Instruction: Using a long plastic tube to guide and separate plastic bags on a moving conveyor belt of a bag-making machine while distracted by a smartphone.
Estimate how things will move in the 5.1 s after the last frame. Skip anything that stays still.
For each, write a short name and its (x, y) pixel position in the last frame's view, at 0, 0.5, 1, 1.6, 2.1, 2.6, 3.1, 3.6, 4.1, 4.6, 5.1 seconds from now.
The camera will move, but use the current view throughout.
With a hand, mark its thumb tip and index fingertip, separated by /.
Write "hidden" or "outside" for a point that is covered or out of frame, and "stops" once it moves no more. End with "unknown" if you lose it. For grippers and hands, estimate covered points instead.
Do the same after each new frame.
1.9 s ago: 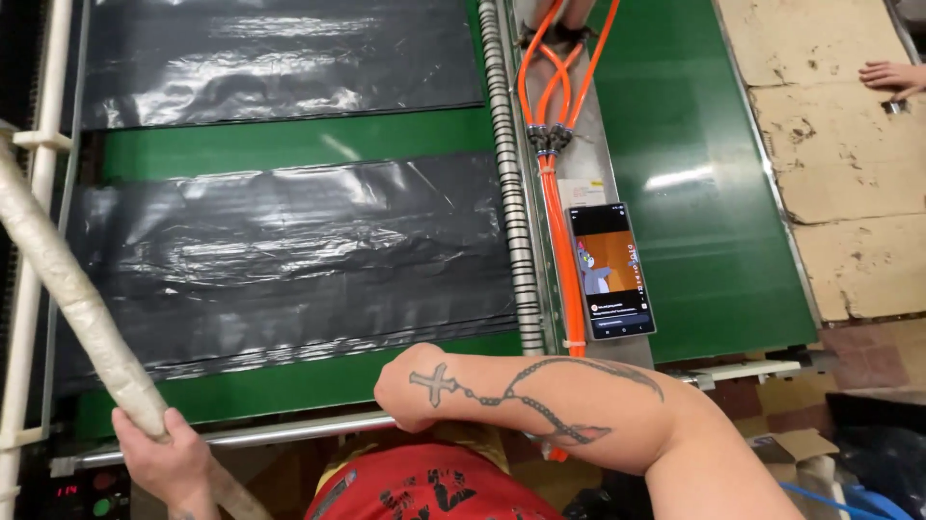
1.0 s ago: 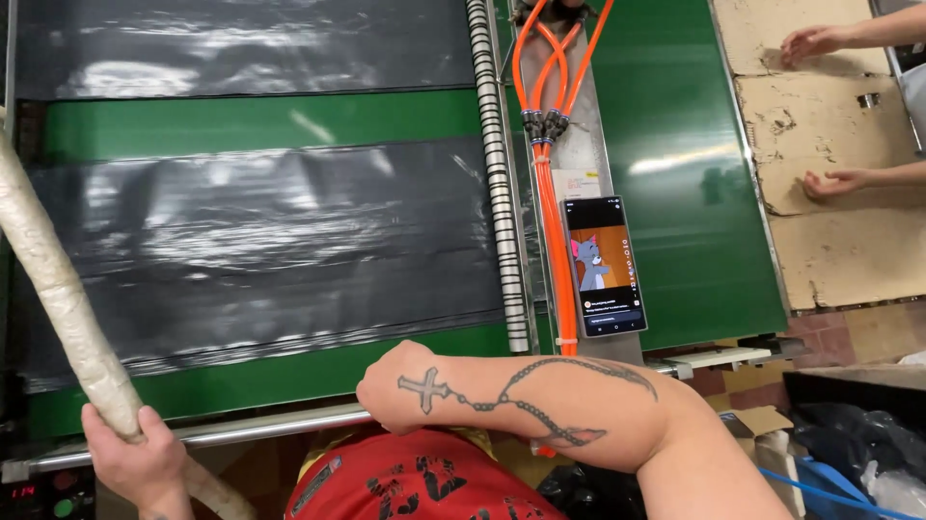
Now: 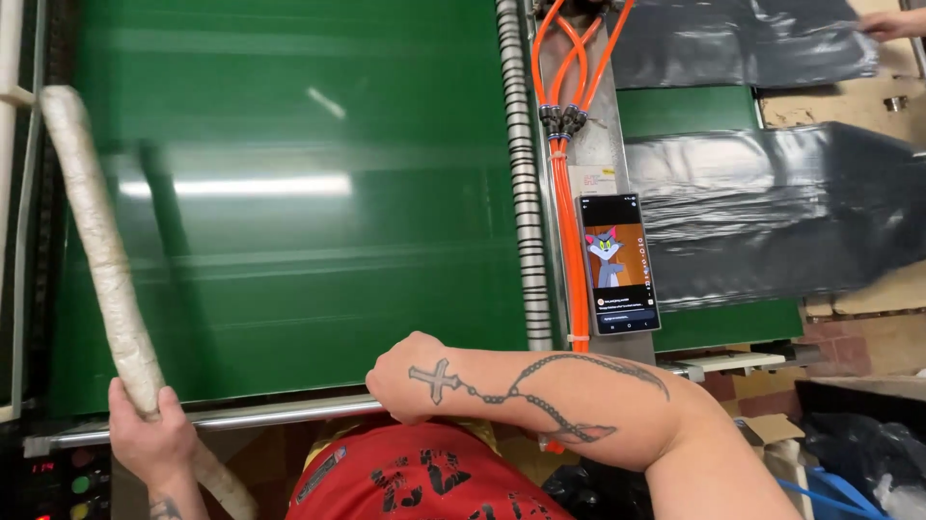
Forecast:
long white plastic-wrapped tube: (127, 329) (136, 212) (413, 153) (70, 317) (74, 330) (85, 197) (408, 160) (118, 270) (34, 275) (400, 158) (226, 225)
left hand: (164, 390)/(117, 376) (183, 248)/(159, 239) (412, 159)/(417, 168) (146, 374)/(86, 373) (131, 379)/(73, 375) (136, 224)/(80, 208) (413, 163)/(402, 153) (167, 340)/(126, 325) (92, 299)/(26, 296) (405, 182)/(392, 172) (237, 271)/(221, 241)
right hand: (400, 394)/(411, 402) (405, 397)/(407, 400) (415, 413)/(410, 406) (393, 401)/(397, 387) (391, 411)/(391, 381) (388, 406)/(394, 385) (402, 397)/(410, 390) (403, 396)/(413, 398) (354, 398)/(360, 359) (406, 382)/(415, 385) (409, 396)/(419, 405)

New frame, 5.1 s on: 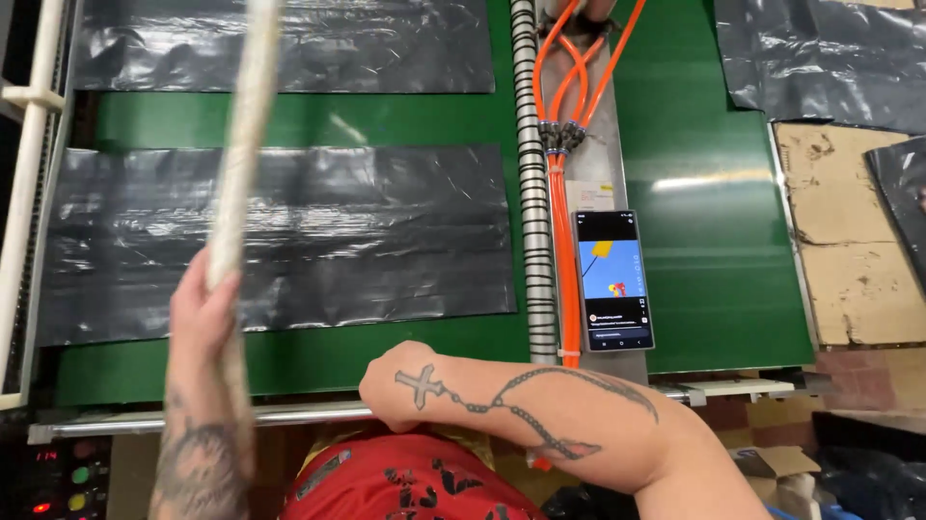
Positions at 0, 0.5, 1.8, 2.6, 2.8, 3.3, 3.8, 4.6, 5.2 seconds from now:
long white plastic-wrapped tube: (229, 231) (52, 320) (144, 267) (156, 234) (356, 180) (310, 212) (62, 313) (440, 196) (85, 308)
left hand: (237, 276)/(224, 246) (100, 340)/(25, 342) (178, 322)/(140, 296) (194, 263)/(155, 246) (364, 205)/(350, 188) (309, 233)/(309, 230) (132, 357)/(64, 356) (430, 198)/(427, 182) (134, 334)/(70, 321)
right hand: (398, 406)/(408, 416) (377, 385)/(375, 382) (402, 393)/(408, 406) (321, 403)/(320, 356) (377, 387)/(381, 381) (393, 411)/(404, 414) (382, 405)/(392, 396) (391, 400)/(392, 409) (394, 389)/(402, 400)

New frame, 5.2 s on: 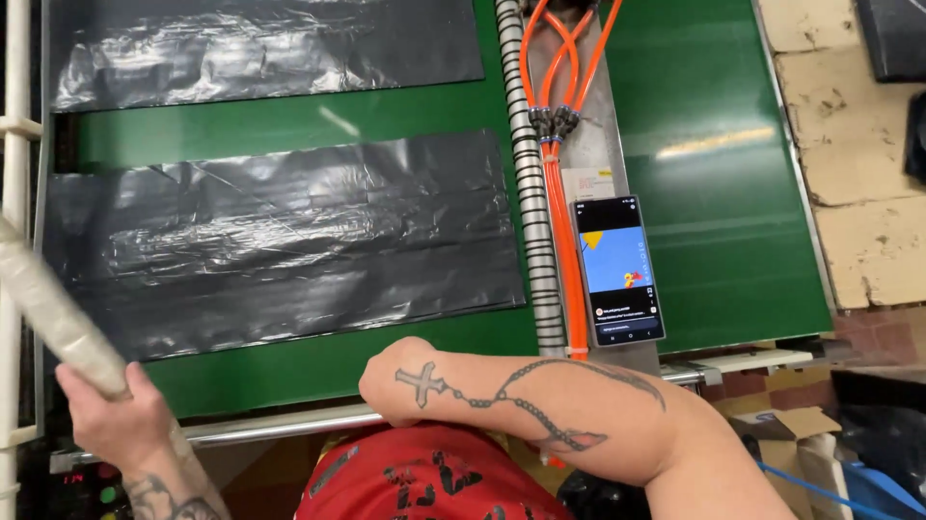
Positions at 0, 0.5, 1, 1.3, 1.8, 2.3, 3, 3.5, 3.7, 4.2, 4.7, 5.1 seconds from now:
long white plastic-wrapped tube: (80, 344) (69, 290) (439, 171) (369, 177) (72, 344) (84, 253) (371, 184) (86, 328) (67, 338) (312, 135) (324, 174) (100, 353)
left hand: (132, 365)/(65, 358) (112, 301)/(43, 295) (436, 188)/(422, 164) (368, 185)/(364, 172) (142, 391)/(79, 390) (129, 271)/(99, 258) (371, 212)/(361, 189) (156, 383)/(93, 377) (127, 373)/(60, 376) (332, 160)/(301, 141) (324, 192)/(316, 173) (157, 378)/(92, 380)
right hand: (399, 403)/(408, 413) (401, 391)/(409, 408) (403, 405)/(398, 416) (399, 420)/(402, 426) (401, 408)/(410, 417) (404, 423)/(409, 426) (399, 423)/(401, 430) (409, 411)/(416, 420) (408, 412)/(417, 420) (430, 377)/(437, 387) (412, 384)/(421, 397) (405, 414)/(416, 422)

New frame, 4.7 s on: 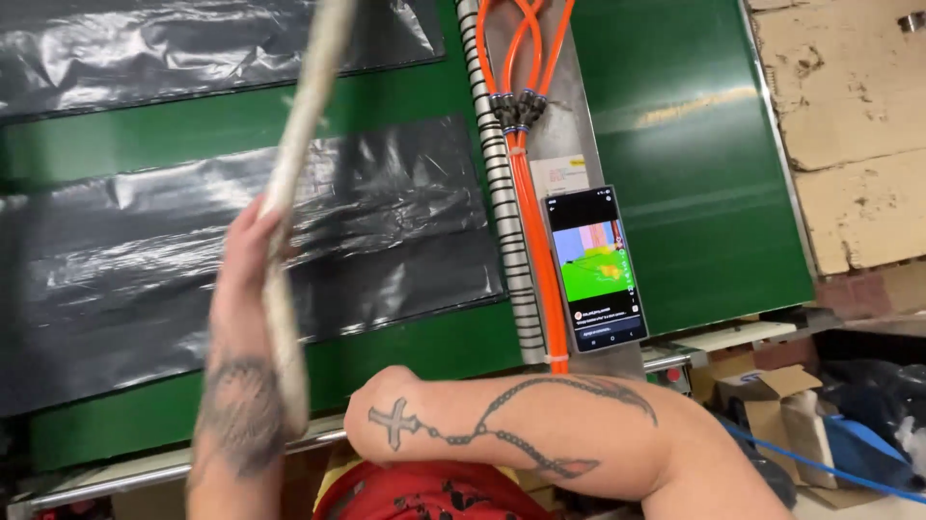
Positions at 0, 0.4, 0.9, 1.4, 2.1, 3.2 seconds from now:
long white plastic-wrapped tube: (282, 191) (48, 418) outside (448, 154) (41, 439) (128, 349)
left hand: (284, 211)/(273, 189) (118, 435)/(43, 448) outside (446, 178)/(423, 145) (101, 452)/(27, 465) (167, 390)/(115, 368)
right hand: (394, 421)/(405, 432) (388, 456)/(401, 462) (401, 431)/(414, 445) (402, 419)/(412, 432) (389, 452)/(403, 459) (378, 424)/(388, 451)

